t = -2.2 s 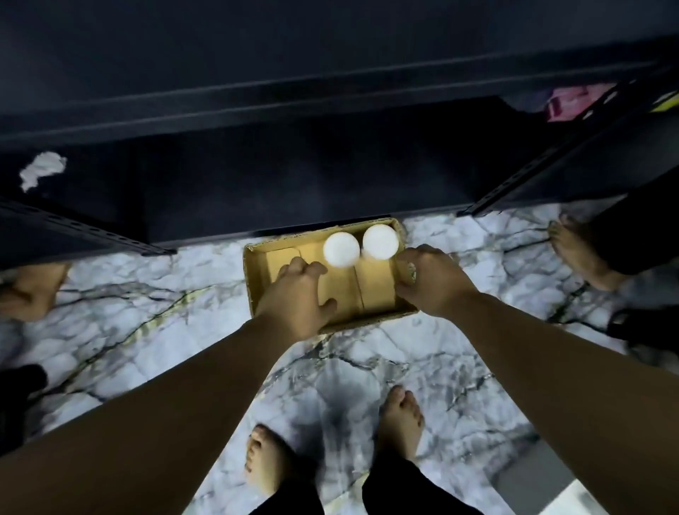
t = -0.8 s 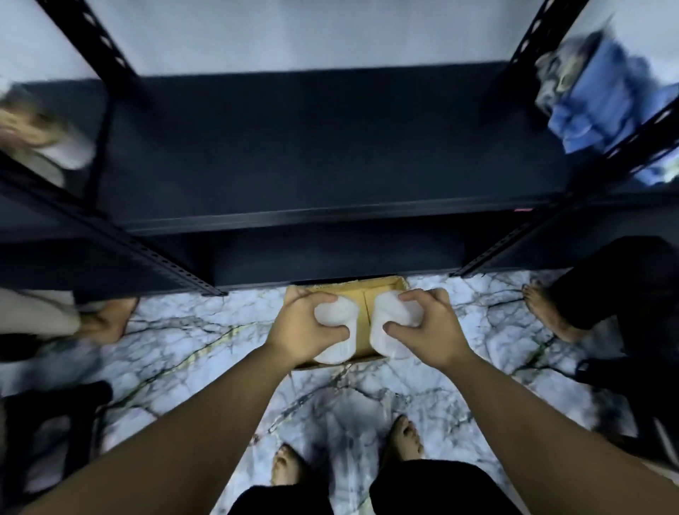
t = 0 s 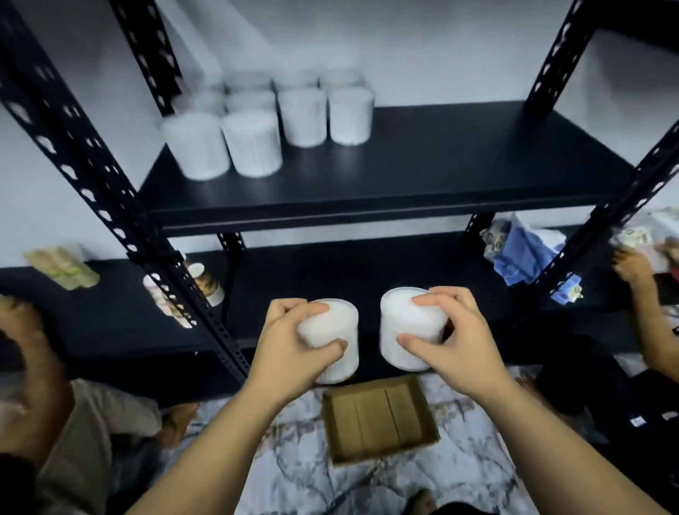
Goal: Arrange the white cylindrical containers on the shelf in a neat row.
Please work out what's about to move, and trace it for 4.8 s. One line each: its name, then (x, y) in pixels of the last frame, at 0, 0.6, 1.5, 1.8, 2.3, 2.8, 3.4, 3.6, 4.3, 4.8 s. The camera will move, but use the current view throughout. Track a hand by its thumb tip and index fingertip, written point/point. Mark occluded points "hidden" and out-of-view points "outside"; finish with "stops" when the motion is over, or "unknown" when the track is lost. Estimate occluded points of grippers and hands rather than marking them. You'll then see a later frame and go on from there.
white cotton swab tub: (330, 340) (342, 159) (360, 149) (360, 152) (364, 151) (361, 156) (362, 142) (364, 142) (447, 114) (500, 90)
white cotton swab tub: (410, 328) (399, 158) (407, 158) (409, 160) (413, 165) (412, 167) (414, 155) (413, 157) (479, 132) (517, 107)
left hand: (343, 347)/(331, 312) (358, 157)/(339, 133) (364, 135)/(330, 115) (350, 128)/(330, 107) (353, 125)/(352, 124) (345, 134)/(353, 133) (360, 135)/(357, 117) (368, 144)/(367, 136) (455, 110)/(449, 108) (506, 87)/(500, 81)
right hand: (402, 342)/(414, 308) (396, 160)/(406, 128) (417, 126)/(439, 111) (428, 116)/(431, 110) (431, 122)/(425, 115) (428, 127)/(429, 123) (419, 117)/(424, 100) (404, 144)/(408, 133) (484, 117)/(488, 108) (531, 90)/(532, 81)

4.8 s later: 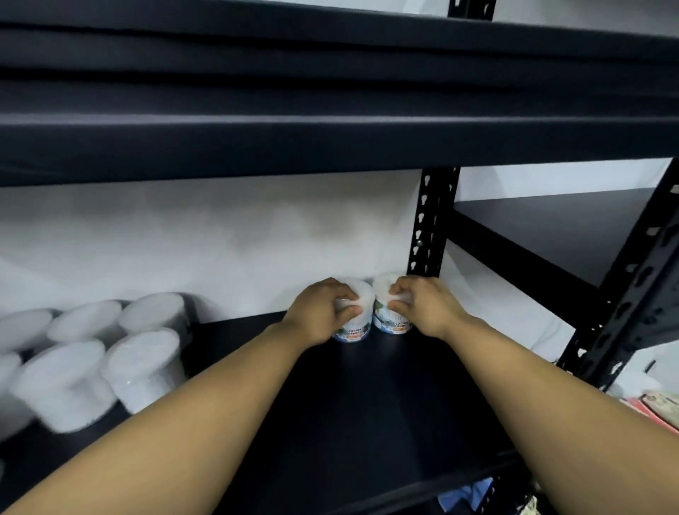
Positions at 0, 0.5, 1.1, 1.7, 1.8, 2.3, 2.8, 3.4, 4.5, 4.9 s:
white cotton swab tub: (353, 310) (371, 296) (363, 293) stops
white cotton swab tub: (393, 305) (404, 290) (411, 284) stops
white cotton swab tub: (64, 384) (64, 384) (64, 384) (85, 386) (88, 382) (101, 400) (118, 469) (134, 472) (129, 480) (149, 475)
white cotton swab tub: (145, 368) (145, 368) (145, 368) (148, 372) (147, 372) (170, 385) (207, 450) (228, 452) (231, 461) (233, 456)
left hand: (358, 310)/(354, 298) (376, 294)/(372, 285) (301, 293)/(301, 275) (82, 372)/(88, 349) (71, 388)/(82, 369) (84, 416)/(103, 374) outside/(120, 462) (113, 512)/(131, 463) outside/(145, 458) outside/(138, 474)
right hand: (390, 306)/(392, 293) (409, 285)/(408, 280) (345, 280)/(346, 268) (137, 356)/(142, 343) (127, 366)/(134, 358) (158, 383)/(158, 378) (201, 458)/(192, 452) (211, 497)/(207, 459) (169, 500)/(205, 448) (218, 494)/(215, 461)

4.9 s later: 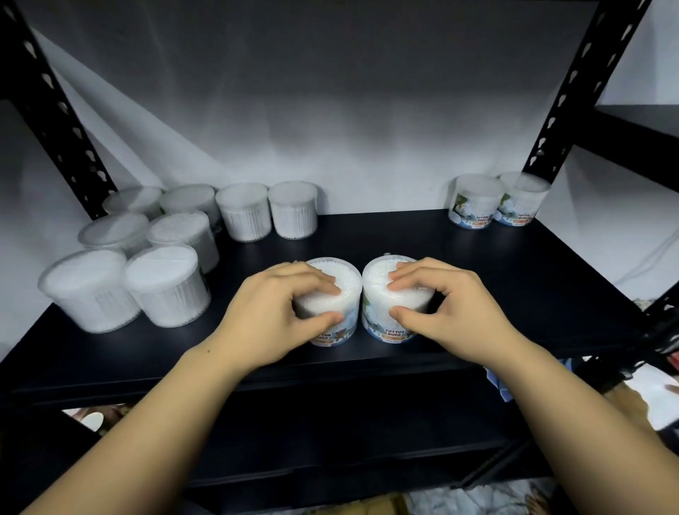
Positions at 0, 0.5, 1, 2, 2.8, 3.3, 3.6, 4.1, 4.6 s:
white cotton swab tub: (330, 302) (334, 299) (345, 298) (500, 237) (502, 230) stops
white cotton swab tub: (392, 298) (395, 295) (406, 291) (548, 232) (550, 223) stops
left hand: (338, 317)/(336, 292) (339, 317)/(345, 286) (334, 312)/(343, 288) (506, 240)/(507, 223) (509, 230)/(510, 214) (509, 230)/(509, 213) (508, 232)/(510, 206) (370, 216)/(366, 189) (274, 232)/(249, 189)
right hand: (395, 314)/(392, 292) (405, 312)/(396, 289) (400, 305)/(399, 286) (563, 235)/(551, 225) (569, 225)/(554, 215) (566, 227)/(554, 215) (567, 220)/(555, 210) (409, 211)/(407, 204) (289, 225)/(286, 192)

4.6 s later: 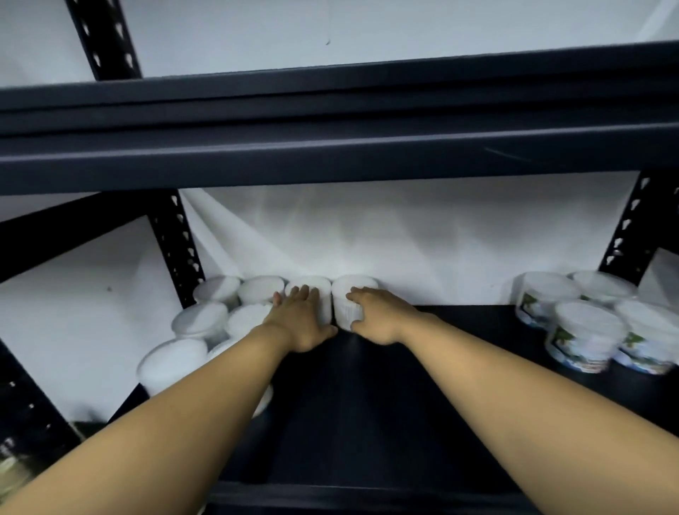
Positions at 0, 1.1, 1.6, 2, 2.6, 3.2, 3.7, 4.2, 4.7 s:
white cotton swab tub: (310, 299) (370, 392) (372, 399) (376, 412) (383, 418) (385, 423) (412, 428) (579, 420) outside
white cotton swab tub: (353, 302) (433, 391) (442, 399) (447, 413) (460, 425) (459, 423) (483, 427) (652, 424) outside
left hand: (336, 327)/(315, 284) (390, 420)/(374, 393) (366, 387)/(339, 363) (356, 375)/(357, 362) (359, 396)/(361, 382) (371, 407)/(362, 389) (402, 431)/(403, 410) (562, 418)/(558, 396) (662, 401)/(649, 381)
right hand: (351, 322)/(349, 288) (432, 389)/(446, 395) (457, 382)/(475, 365) (462, 375)/(458, 366) (473, 395)/(474, 389) (470, 390)/(465, 384) (483, 427)/(482, 416) (639, 423)/(646, 409) outside

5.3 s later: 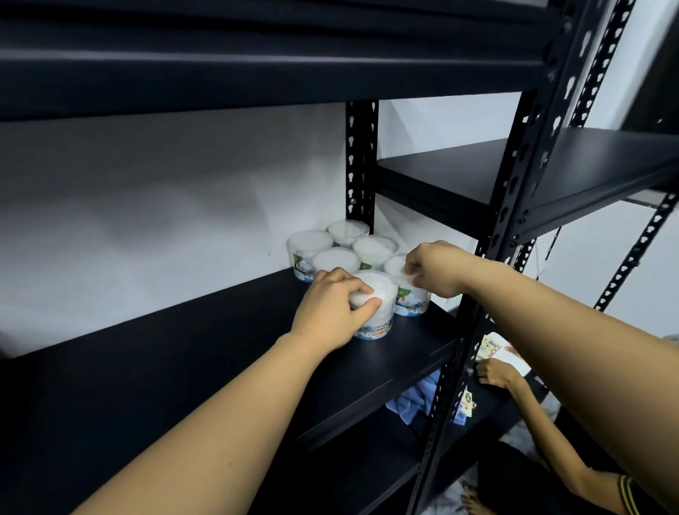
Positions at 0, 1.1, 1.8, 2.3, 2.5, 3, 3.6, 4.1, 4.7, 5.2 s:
white cotton swab tub: (371, 305) (353, 309) stops
white cotton swab tub: outside outside outside outside (43, 457) (92, 435) (116, 431) (127, 431) (103, 447) (159, 386)
white cotton swab tub: outside outside outside (121, 412) (175, 397) (210, 386) (223, 385) (226, 385) (209, 395) (235, 355)
left hand: (377, 299)/(371, 289) outside outside outside (57, 449)/(62, 450) (76, 430)/(35, 419) (76, 418)/(85, 402) (83, 416)/(95, 402) (81, 448)/(88, 422) (152, 400)/(156, 380)
right hand: (419, 275)/(407, 269) (48, 404)/(45, 379) outside (118, 429)/(103, 409) (177, 391)/(165, 396) (215, 363)/(220, 352) (224, 358)/(230, 348) (219, 359)/(226, 353) (203, 376)/(199, 354) (235, 367)/(235, 349)

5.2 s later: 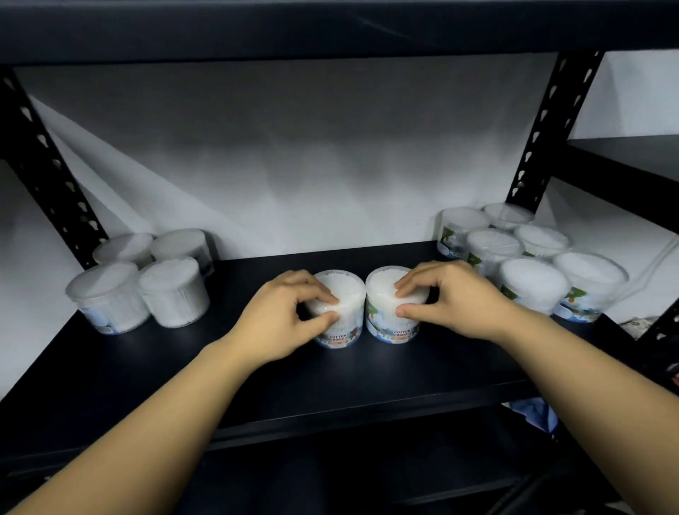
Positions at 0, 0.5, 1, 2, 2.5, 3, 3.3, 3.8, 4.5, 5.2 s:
white cotton swab tub: (337, 308) (375, 252) (381, 240) stops
white cotton swab tub: (394, 304) (418, 249) (421, 236) stops
white cotton swab tub: (108, 297) (108, 297) (108, 297) (108, 297) (118, 296) (197, 327) (250, 342) (270, 343) (267, 342) (289, 339)
white cotton swab tub: (174, 291) (174, 291) (174, 291) (174, 291) (170, 295) (262, 318) (310, 333) (327, 340) (341, 336) (351, 335)
left hand: (335, 316)/(335, 303) (376, 253)/(375, 245) (383, 239)/(381, 232) (191, 273)/(185, 256) (135, 309)/(110, 277) (207, 356)/(192, 312) (261, 376)/(248, 338) (288, 361)/(257, 341) (289, 355)/(273, 323) (277, 363)/(290, 332)
right hand: (398, 313)/(397, 298) (428, 252)/(421, 239) (433, 238)/(427, 226) (231, 273)/(229, 255) (163, 309)/(155, 279) (261, 344)/(252, 318) (307, 362)/(301, 337) (298, 359)/(325, 336) (310, 354)/(330, 325) (347, 357)/(348, 337)

